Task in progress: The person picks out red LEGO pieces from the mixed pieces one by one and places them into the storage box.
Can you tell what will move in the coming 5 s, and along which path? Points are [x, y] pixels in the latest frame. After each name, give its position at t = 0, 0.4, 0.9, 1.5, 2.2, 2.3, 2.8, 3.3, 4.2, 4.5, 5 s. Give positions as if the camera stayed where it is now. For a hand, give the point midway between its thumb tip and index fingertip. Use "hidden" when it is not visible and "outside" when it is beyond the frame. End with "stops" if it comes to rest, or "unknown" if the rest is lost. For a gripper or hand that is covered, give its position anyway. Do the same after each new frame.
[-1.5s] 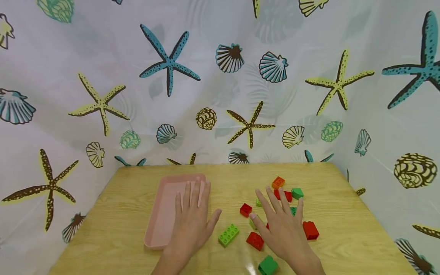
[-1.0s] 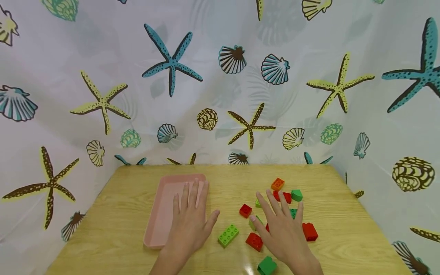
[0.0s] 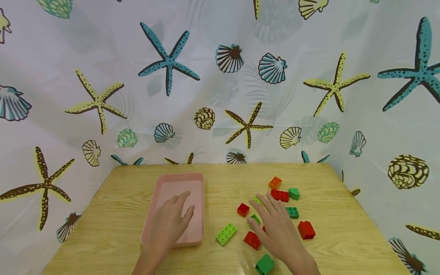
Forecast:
left hand: [195, 197] [190, 198] [182, 199] [170, 203] [160, 205] [160, 205] [157, 208] [157, 210] [153, 221] stops
right hand: [249, 207] [246, 205] [241, 210] [226, 215] [211, 218] [210, 217] [205, 218] [203, 221] [204, 224] [206, 223] [208, 225]

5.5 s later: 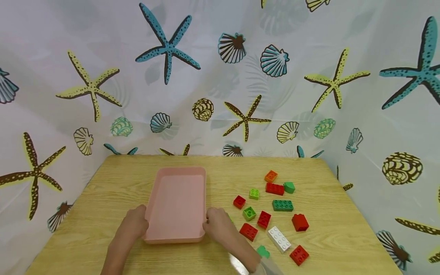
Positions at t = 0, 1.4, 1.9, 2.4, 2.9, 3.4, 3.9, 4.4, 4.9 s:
pink plastic tray: [177, 204] [188, 212] stops
left hand: [151, 214] [162, 221] stops
right hand: [210, 221] [220, 231] [221, 232] [221, 232] [224, 222] [238, 203] stops

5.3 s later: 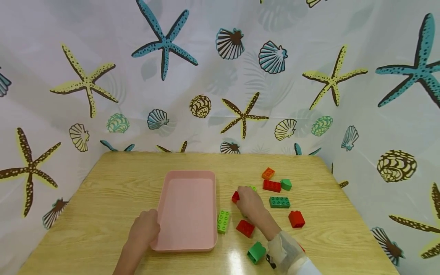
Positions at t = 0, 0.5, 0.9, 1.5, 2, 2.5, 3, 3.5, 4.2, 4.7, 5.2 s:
small square red brick: [236, 197] [230, 193] [225, 192] [217, 196] [211, 200] [206, 205] [201, 214] [199, 220] stops
right hand: [240, 196] [234, 193] [228, 191] [220, 194] [214, 197] [211, 204] [204, 212] [203, 217] stops

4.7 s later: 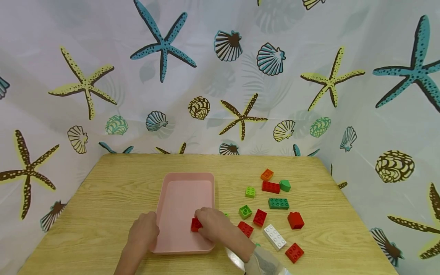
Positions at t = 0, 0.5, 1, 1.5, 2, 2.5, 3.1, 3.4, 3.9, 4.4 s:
right hand: [201, 221] [201, 218] [204, 217] [210, 213] [216, 212] [225, 212] [233, 215] [236, 217] [239, 222] [242, 225]

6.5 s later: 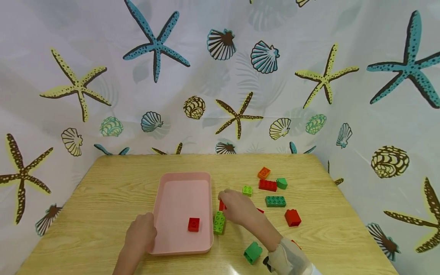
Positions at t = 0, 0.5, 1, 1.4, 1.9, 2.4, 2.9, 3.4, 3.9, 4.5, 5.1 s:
rectangular red brick: [222, 205] [216, 201] [209, 199] [206, 200] [201, 201] [198, 202] [195, 205] [195, 206] [194, 207] stops
right hand: [223, 203] [217, 198] [211, 197] [208, 196] [203, 198] [200, 199] [199, 203] [197, 204] stops

